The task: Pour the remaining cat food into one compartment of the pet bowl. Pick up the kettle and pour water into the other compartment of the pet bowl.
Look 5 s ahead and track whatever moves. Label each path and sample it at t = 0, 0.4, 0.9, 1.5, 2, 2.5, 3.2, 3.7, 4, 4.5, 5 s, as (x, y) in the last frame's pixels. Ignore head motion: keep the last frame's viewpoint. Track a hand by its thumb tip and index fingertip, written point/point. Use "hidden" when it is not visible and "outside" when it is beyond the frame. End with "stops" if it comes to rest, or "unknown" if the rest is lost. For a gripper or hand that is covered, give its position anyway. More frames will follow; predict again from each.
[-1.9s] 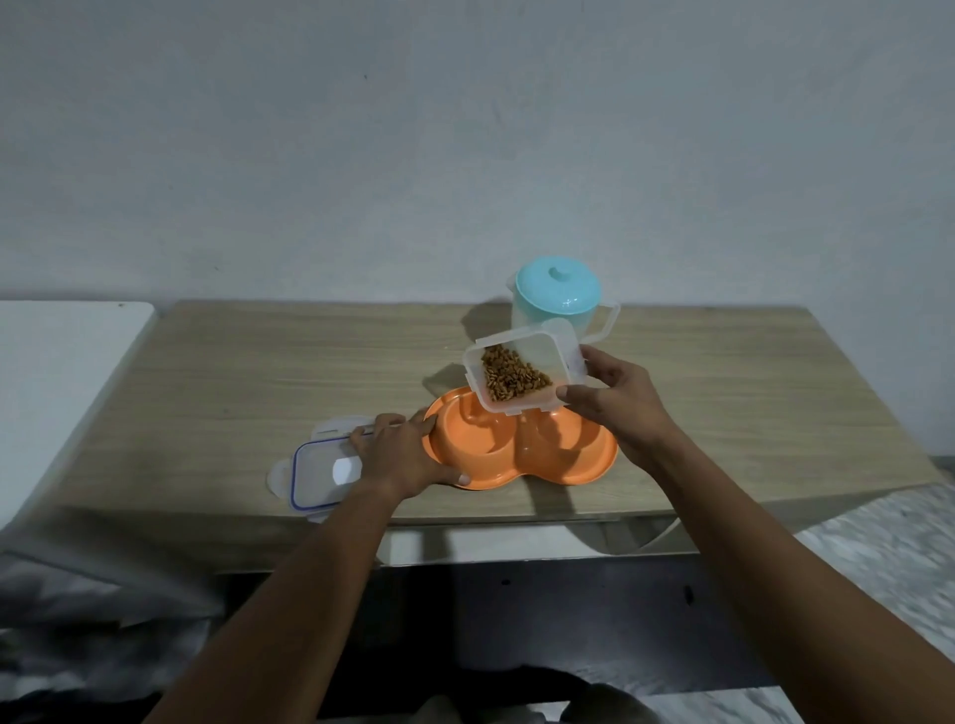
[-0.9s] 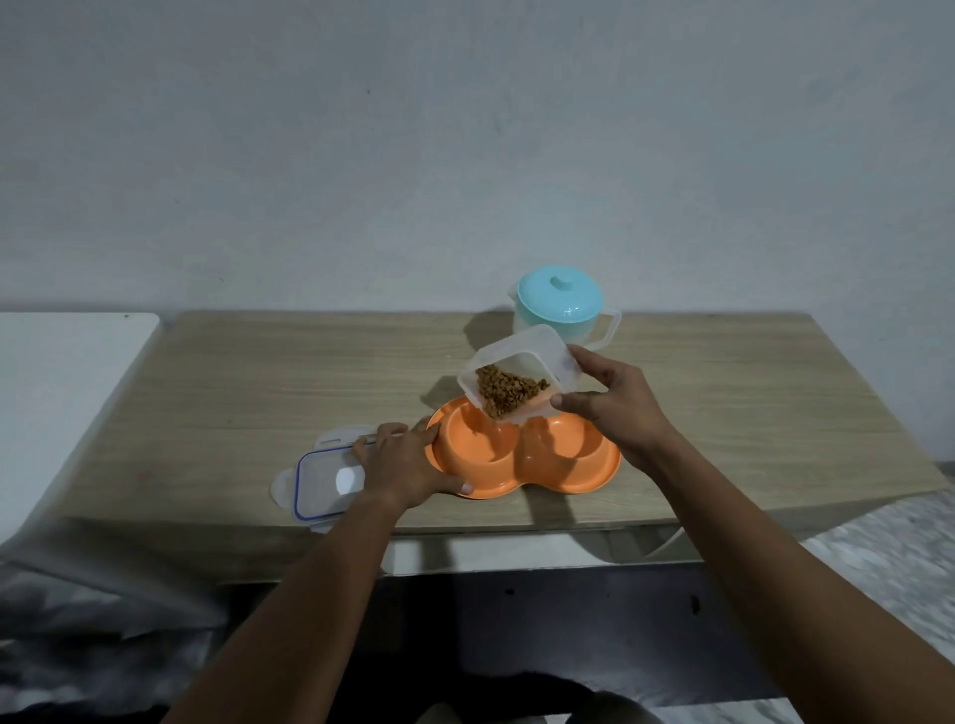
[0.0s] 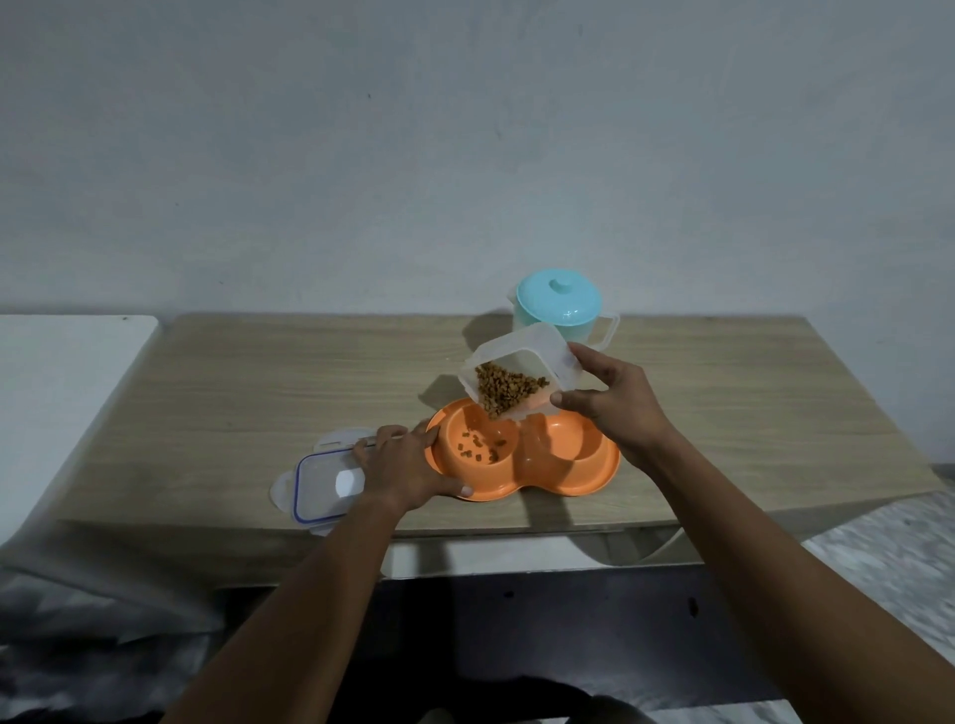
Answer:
clear plastic food container: (519, 373) (521, 375) (525, 377) (530, 373) (480, 360) (454, 349) stops
clear pitcher with turquoise lid: (558, 313) (558, 313) (558, 313) (558, 313) (558, 313) (558, 313) (558, 313) (558, 313) (558, 313) (561, 317) (605, 331)
left hand: (475, 492)/(442, 425) (476, 491)/(444, 425) (475, 492)/(444, 425) (476, 491)/(444, 424) (476, 489)/(444, 417) (473, 480)/(444, 416) (473, 484)/(443, 423) (519, 468)/(462, 392) (519, 469)/(474, 403) stops
right hand: (553, 405)/(564, 348) (552, 405)/(564, 350) (557, 403)/(569, 355) (567, 383)/(572, 376) (515, 363)/(523, 359) (482, 354)/(486, 357) (503, 385)/(504, 372) (595, 425)/(591, 406) (602, 389)/(603, 382) (596, 288)/(590, 321) (634, 299)/(620, 326)

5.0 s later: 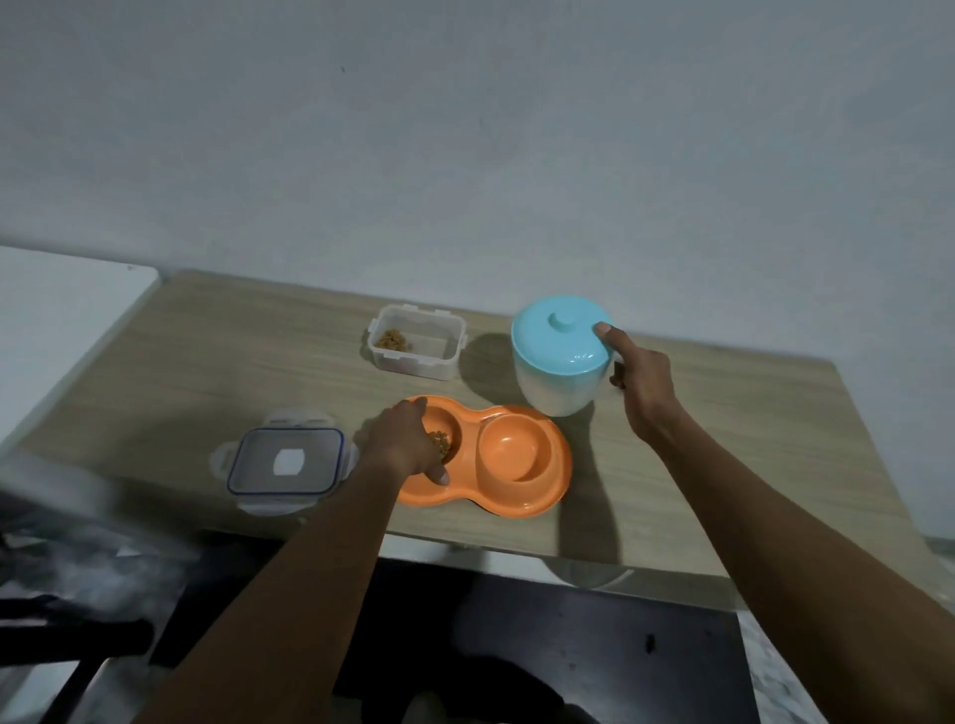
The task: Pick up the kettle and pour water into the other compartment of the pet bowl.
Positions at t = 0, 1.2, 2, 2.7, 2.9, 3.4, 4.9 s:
clear pitcher with turquoise lid: (563, 354) (618, 456) (621, 456) (620, 452) (620, 448) (619, 445) (612, 445)
right hand: (596, 324)/(590, 349) (628, 407)/(675, 449) (633, 410)/(658, 449) (635, 404)/(686, 443) (635, 399)/(691, 442) (637, 395)/(679, 440) (629, 401)/(671, 444)

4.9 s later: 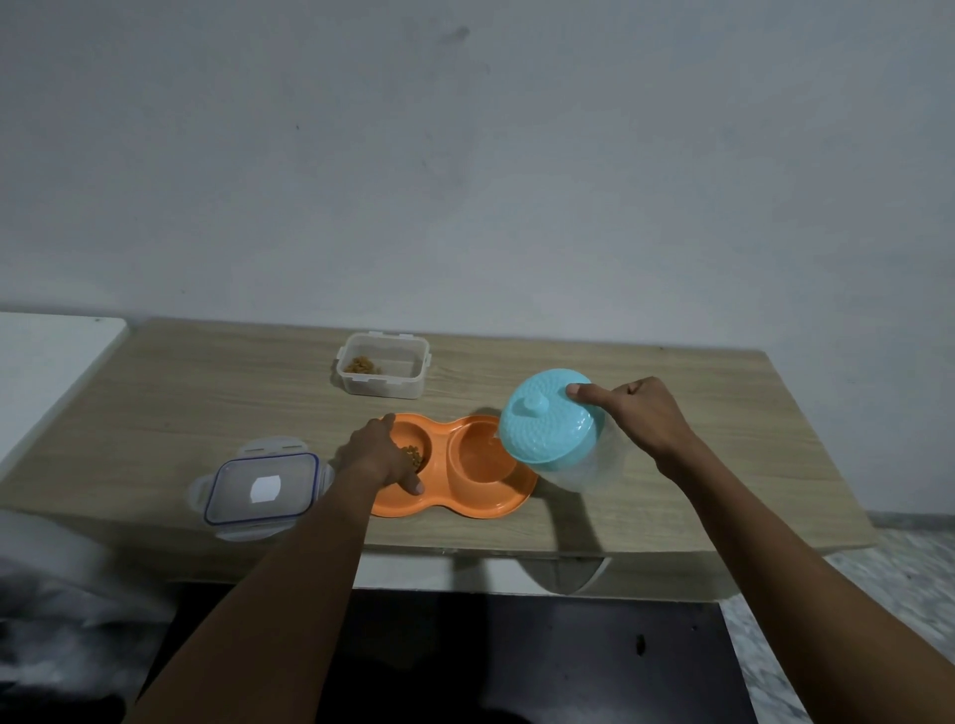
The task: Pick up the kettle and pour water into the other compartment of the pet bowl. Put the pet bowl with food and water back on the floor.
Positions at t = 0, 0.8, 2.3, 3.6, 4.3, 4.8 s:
orange double pet bowl: (440, 466) (440, 466) (442, 463) outside outside outside
clear pitcher with turquoise lid: (561, 430) (535, 367) (492, 353) stops
left hand: (421, 493)/(387, 414) (423, 491)/(388, 414) (378, 446)/(378, 421) (942, 484)/(924, 442) outside outside
right hand: (570, 388)/(611, 423) (566, 333)/(576, 368) (525, 451)/(527, 460) outside outside outside

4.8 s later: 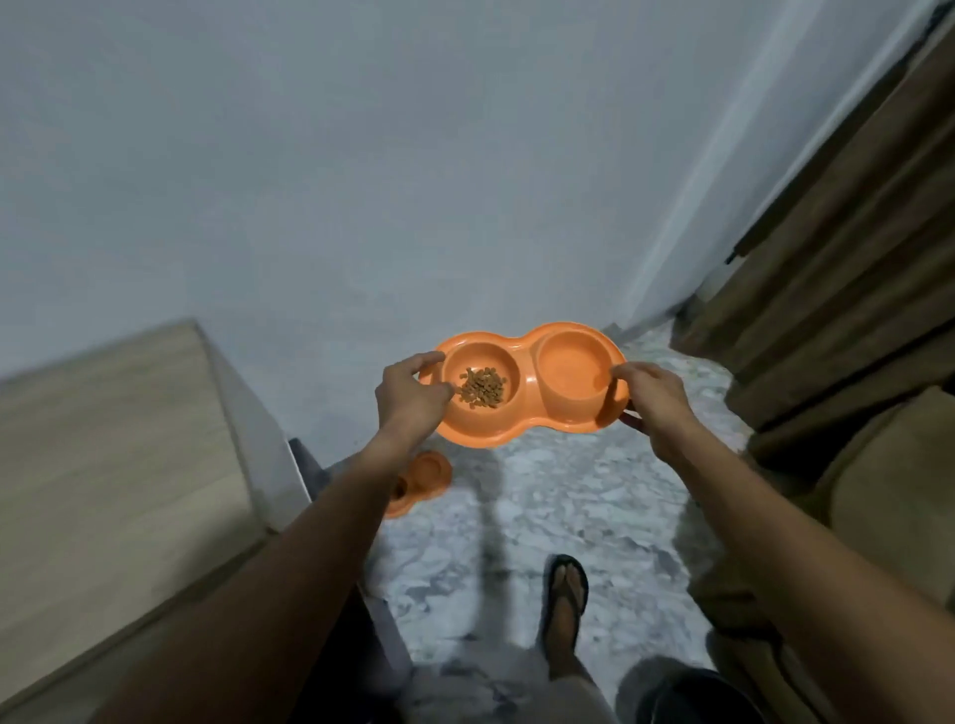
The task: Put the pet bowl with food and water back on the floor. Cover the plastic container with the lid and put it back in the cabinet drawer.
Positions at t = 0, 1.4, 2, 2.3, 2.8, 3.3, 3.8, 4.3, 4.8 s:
orange double pet bowl: (527, 384) (488, 441) (489, 453) stops
left hand: (451, 383)/(444, 350) (474, 448)/(458, 437) (378, 376)/(352, 344) (36, 517)/outside outside outside outside outside outside
right hand: (615, 371)/(611, 366) (509, 429)/(519, 422) (423, 339)/(413, 324) (180, 422)/(164, 392) outside outside outside outside outside

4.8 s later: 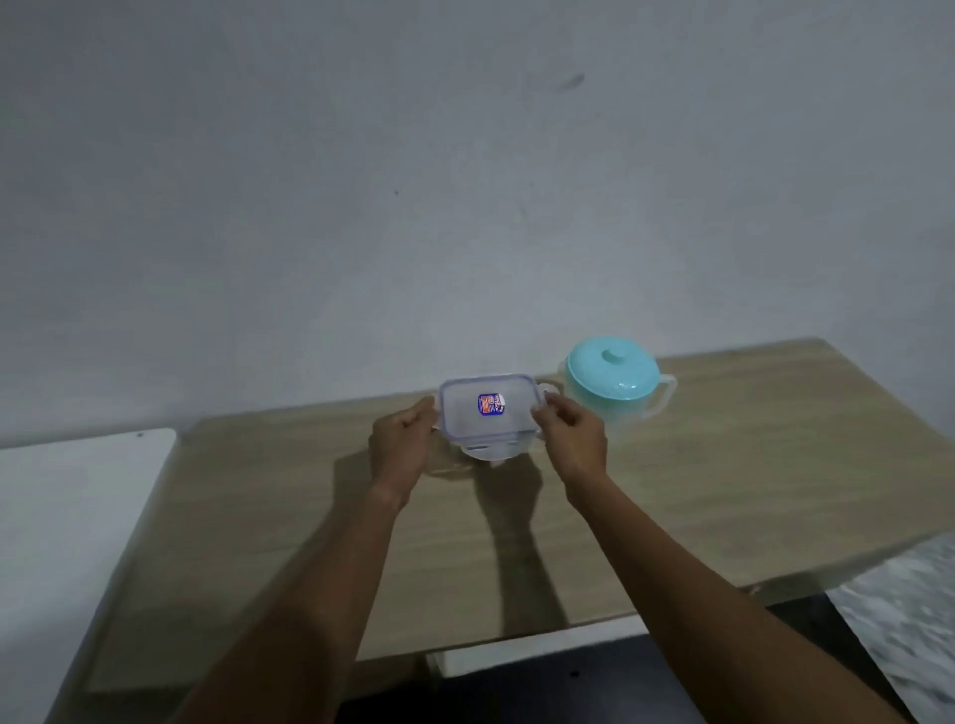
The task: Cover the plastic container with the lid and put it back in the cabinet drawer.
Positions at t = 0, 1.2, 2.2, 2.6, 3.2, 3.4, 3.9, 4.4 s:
clear plastic food container: (480, 451) (480, 451) (488, 462) (493, 457) (524, 499) (570, 557) outside (514, 651)
clear container lid with blue seal: (489, 408) (491, 445) (487, 449) (492, 446) (520, 483) (560, 535) (597, 700) (506, 630)
left hand: (438, 407)/(444, 412) (449, 463)/(441, 456) (465, 490)/(455, 432) (484, 495)/(458, 462) (524, 554)/(483, 515) (587, 637)/(536, 581) outside (517, 713)/(503, 690)
right hand: (532, 407)/(538, 399) (518, 460)/(529, 436) (520, 484)/(498, 415) (508, 489)/(521, 442) (557, 542)/(567, 484) (616, 615)/(620, 545) outside (550, 688)/(551, 639)

